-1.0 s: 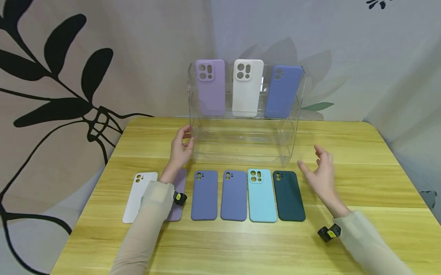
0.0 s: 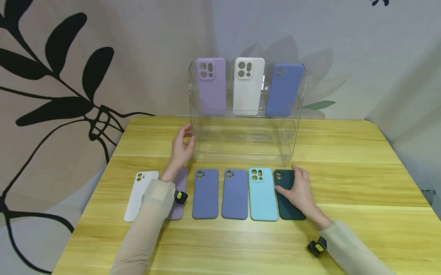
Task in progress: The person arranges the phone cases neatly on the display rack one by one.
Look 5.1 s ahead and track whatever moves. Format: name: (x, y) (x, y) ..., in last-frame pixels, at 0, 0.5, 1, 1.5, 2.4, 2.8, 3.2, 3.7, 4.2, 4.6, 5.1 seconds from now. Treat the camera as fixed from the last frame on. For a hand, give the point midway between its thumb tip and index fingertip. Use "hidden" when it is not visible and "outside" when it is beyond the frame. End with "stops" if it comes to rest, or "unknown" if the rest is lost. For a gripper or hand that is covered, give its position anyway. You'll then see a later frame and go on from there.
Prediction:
dark green phone case: (289, 195) (290, 195) (295, 195) (292, 189) (259, 154) (238, 133) (224, 111) (217, 108) (213, 115) stops
right hand: (280, 176) (280, 177) (282, 176) (281, 169) (251, 135) (233, 115) (219, 94) (213, 92) (208, 99) stops

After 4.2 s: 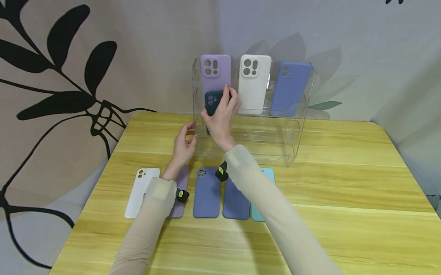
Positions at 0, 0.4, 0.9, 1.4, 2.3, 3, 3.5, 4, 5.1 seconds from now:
left hand: (191, 129) (191, 130) (192, 129) (192, 129) (192, 130) (192, 129) (192, 129) (174, 145) (148, 174)
right hand: (211, 97) (209, 98) (211, 98) (218, 98) (254, 114) (297, 116) stops

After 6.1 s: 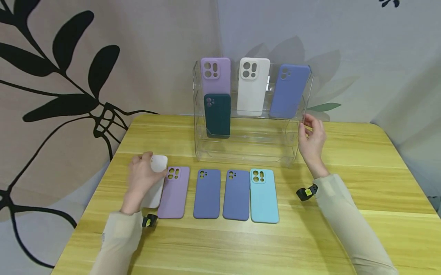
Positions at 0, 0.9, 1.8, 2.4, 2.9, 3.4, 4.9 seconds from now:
white phone case: (152, 182) (193, 156) (245, 119) (252, 114) (251, 119) stops
left hand: (154, 162) (195, 137) (246, 101) (251, 98) (252, 103) (251, 103) (220, 134)

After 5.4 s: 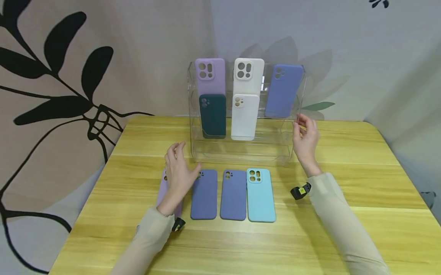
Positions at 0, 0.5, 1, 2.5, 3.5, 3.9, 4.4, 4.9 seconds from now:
lilac phone case: (170, 194) (170, 194) (172, 193) (201, 177) (260, 142) (273, 121) (281, 105) (280, 107)
left hand: (188, 153) (175, 169) (176, 174) (206, 158) (262, 123) (275, 102) (284, 88) (283, 90)

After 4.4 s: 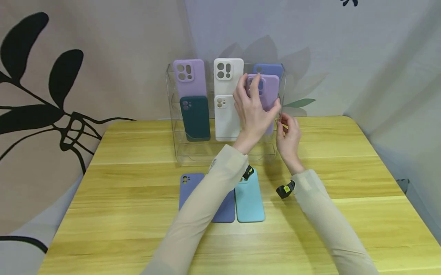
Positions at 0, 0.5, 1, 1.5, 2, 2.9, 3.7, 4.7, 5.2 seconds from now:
lilac phone case: (262, 105) (262, 106) (262, 115) stops
left hand: (264, 88) (263, 89) (265, 100) (267, 102) (262, 102) (224, 119) (196, 150) (193, 177) (196, 181)

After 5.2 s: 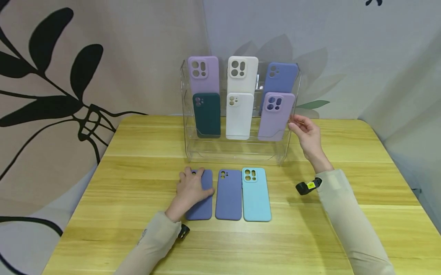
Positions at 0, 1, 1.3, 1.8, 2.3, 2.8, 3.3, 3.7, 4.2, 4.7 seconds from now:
blue-violet phone case: (200, 195) (197, 181) (200, 164) (206, 132) (205, 129) (202, 135) (203, 139) stops
left hand: (205, 178) (203, 164) (203, 149) (209, 120) (209, 117) (207, 123) (207, 127) (208, 131) (207, 132) (213, 147)

